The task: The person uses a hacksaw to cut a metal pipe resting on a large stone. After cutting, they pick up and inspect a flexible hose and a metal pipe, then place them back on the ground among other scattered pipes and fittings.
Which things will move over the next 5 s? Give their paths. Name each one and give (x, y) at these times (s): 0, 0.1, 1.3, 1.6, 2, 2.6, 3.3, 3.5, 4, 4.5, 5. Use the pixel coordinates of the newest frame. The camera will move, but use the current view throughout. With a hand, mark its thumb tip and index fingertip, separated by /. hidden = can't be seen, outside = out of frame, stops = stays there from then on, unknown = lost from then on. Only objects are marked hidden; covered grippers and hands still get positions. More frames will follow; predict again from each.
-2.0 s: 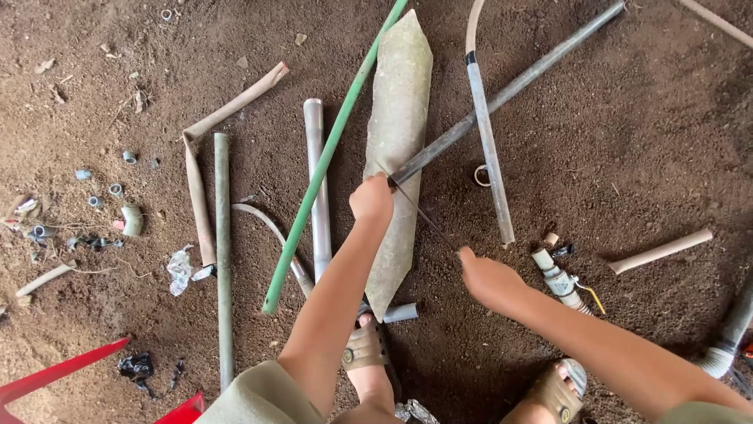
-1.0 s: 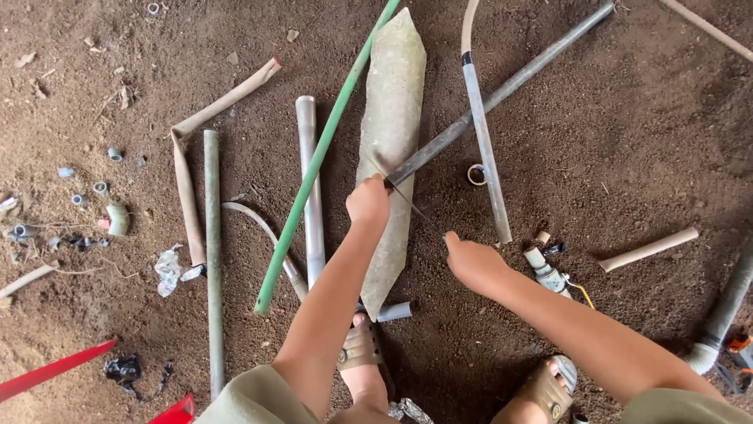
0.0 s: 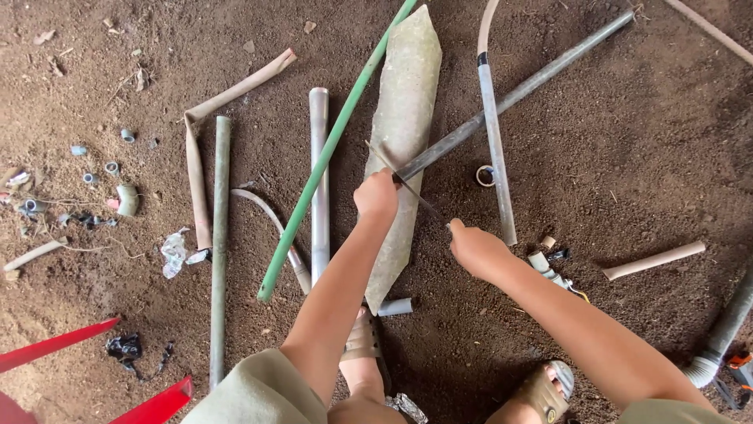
hacksaw blade: (409, 187) (409, 191) (423, 207) (417, 197) (415, 199) (404, 185) (405, 188) (415, 200) (417, 201) (434, 217) (396, 178)
right hand: (458, 245)/(456, 231) (455, 253)/(453, 240) (473, 273)/(465, 260) (460, 251)/(459, 249) (456, 259)/(456, 252) (445, 246)/(444, 233) (451, 247)/(448, 235) (456, 261)/(454, 251) (459, 257)/(453, 252) (486, 288)/(478, 278) (444, 241)/(438, 226)

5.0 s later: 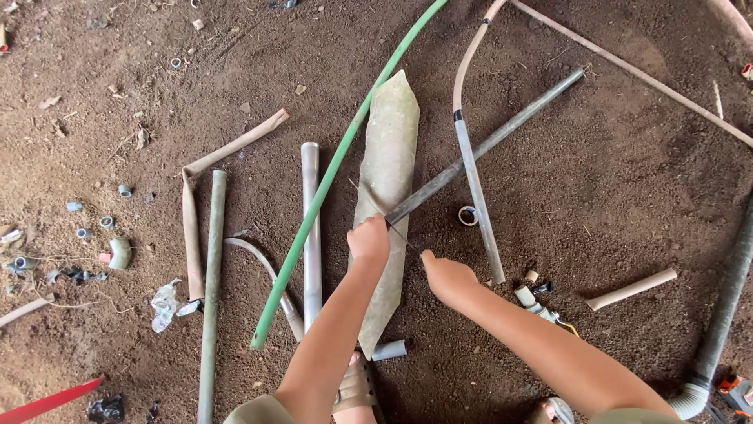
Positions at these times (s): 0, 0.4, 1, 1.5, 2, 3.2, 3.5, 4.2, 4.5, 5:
hacksaw blade: (386, 219) (410, 243) (417, 252) (379, 211) (407, 243) (388, 220) (419, 253) (412, 245) (377, 206) (403, 238)
right hand: (434, 276)/(427, 262) (459, 301)/(453, 289) (458, 305)/(464, 322) (425, 268)/(423, 255) (451, 305)/(450, 291) (433, 274)/(430, 265) (469, 314)/(466, 302) (456, 304)/(458, 298) (420, 263)/(417, 253) (442, 297)/(442, 282)

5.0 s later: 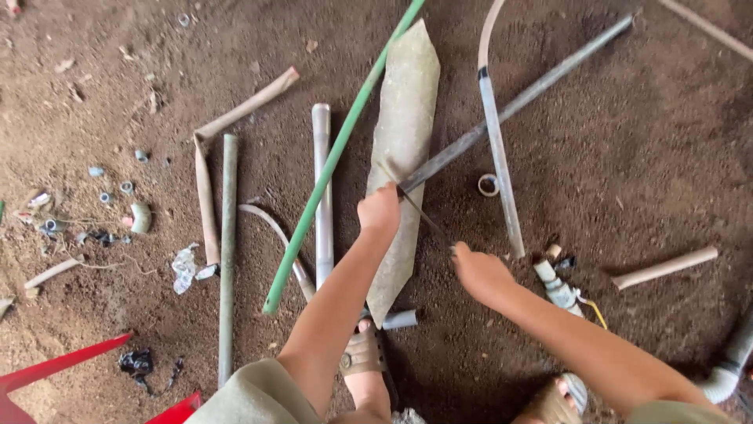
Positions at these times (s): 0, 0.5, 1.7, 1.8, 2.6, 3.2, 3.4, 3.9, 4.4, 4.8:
hacksaw blade: (418, 208) (432, 224) (431, 221) (437, 228) (429, 221) (443, 232) (407, 196) (436, 225) (417, 207) (423, 213)
right hand: (455, 272)/(457, 256) (480, 290)/(479, 277) (482, 285)/(472, 267) (490, 294)/(484, 280) (484, 292)/(472, 277) (491, 295)/(495, 300) (455, 255)/(451, 241) (490, 289)/(485, 277) (460, 268)/(456, 257) (465, 267)/(464, 259)

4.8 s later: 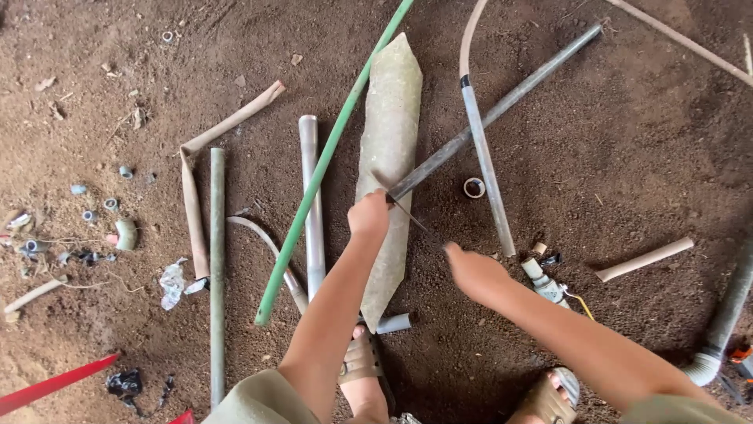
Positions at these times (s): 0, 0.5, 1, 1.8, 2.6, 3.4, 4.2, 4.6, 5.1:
hacksaw blade: (411, 216) (429, 234) (419, 226) (418, 228) (391, 196) (391, 198) (413, 222) (386, 193) (406, 215)
right hand: (454, 267)/(452, 259) (459, 274)/(453, 256) (465, 288)/(461, 276) (464, 294)/(461, 282) (434, 253)/(432, 244) (435, 261)/(433, 247) (464, 286)/(461, 274) (435, 247)/(430, 233) (452, 281)/(453, 274)

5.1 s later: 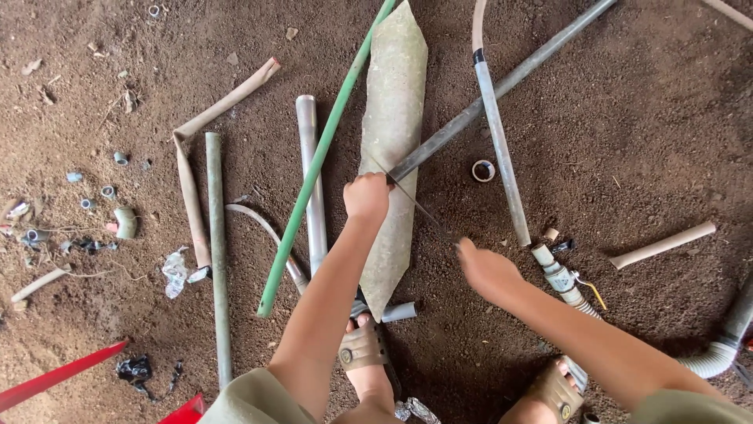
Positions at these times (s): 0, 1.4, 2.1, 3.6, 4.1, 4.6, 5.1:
hacksaw blade: (414, 201) (432, 216) (389, 174) (415, 201) (386, 172) (436, 211) (419, 204)
right hand: (464, 269)/(464, 262) (497, 279)/(488, 270) (447, 228)/(441, 214) (472, 269)/(466, 256) (439, 226)/(431, 211) (496, 275)/(501, 275) (470, 260)/(472, 262)

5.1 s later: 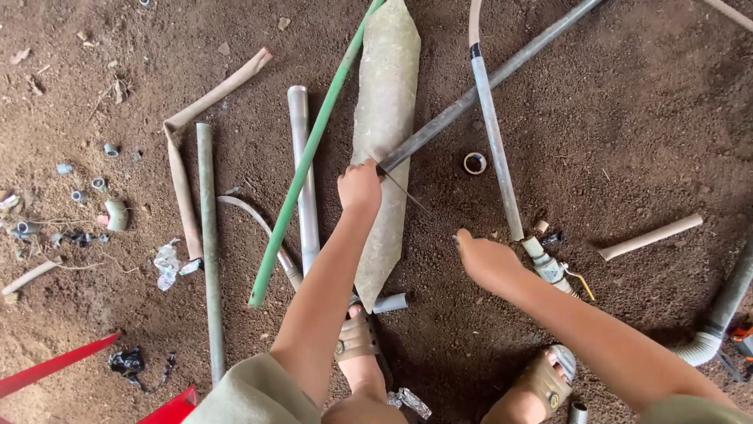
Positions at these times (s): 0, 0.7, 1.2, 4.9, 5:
hacksaw blade: (412, 197) (409, 199) (395, 174) (590, 210) (587, 210)
long dark grey pipe: (500, 74) (501, 78) (495, 79) (466, 98) (466, 98)
silver pipe with flared end: (305, 181) (305, 181) (305, 181) (283, 176) (282, 173)
left hand: (380, 178)/(370, 175) (376, 184)/(372, 187) (382, 184)/(369, 180) (270, 274)/(266, 285) (277, 269)/(267, 276)
right hand: (462, 252)/(464, 254) (455, 251)/(455, 254) (451, 245)/(454, 245) (606, 290)/(623, 284) (603, 290)/(624, 285)

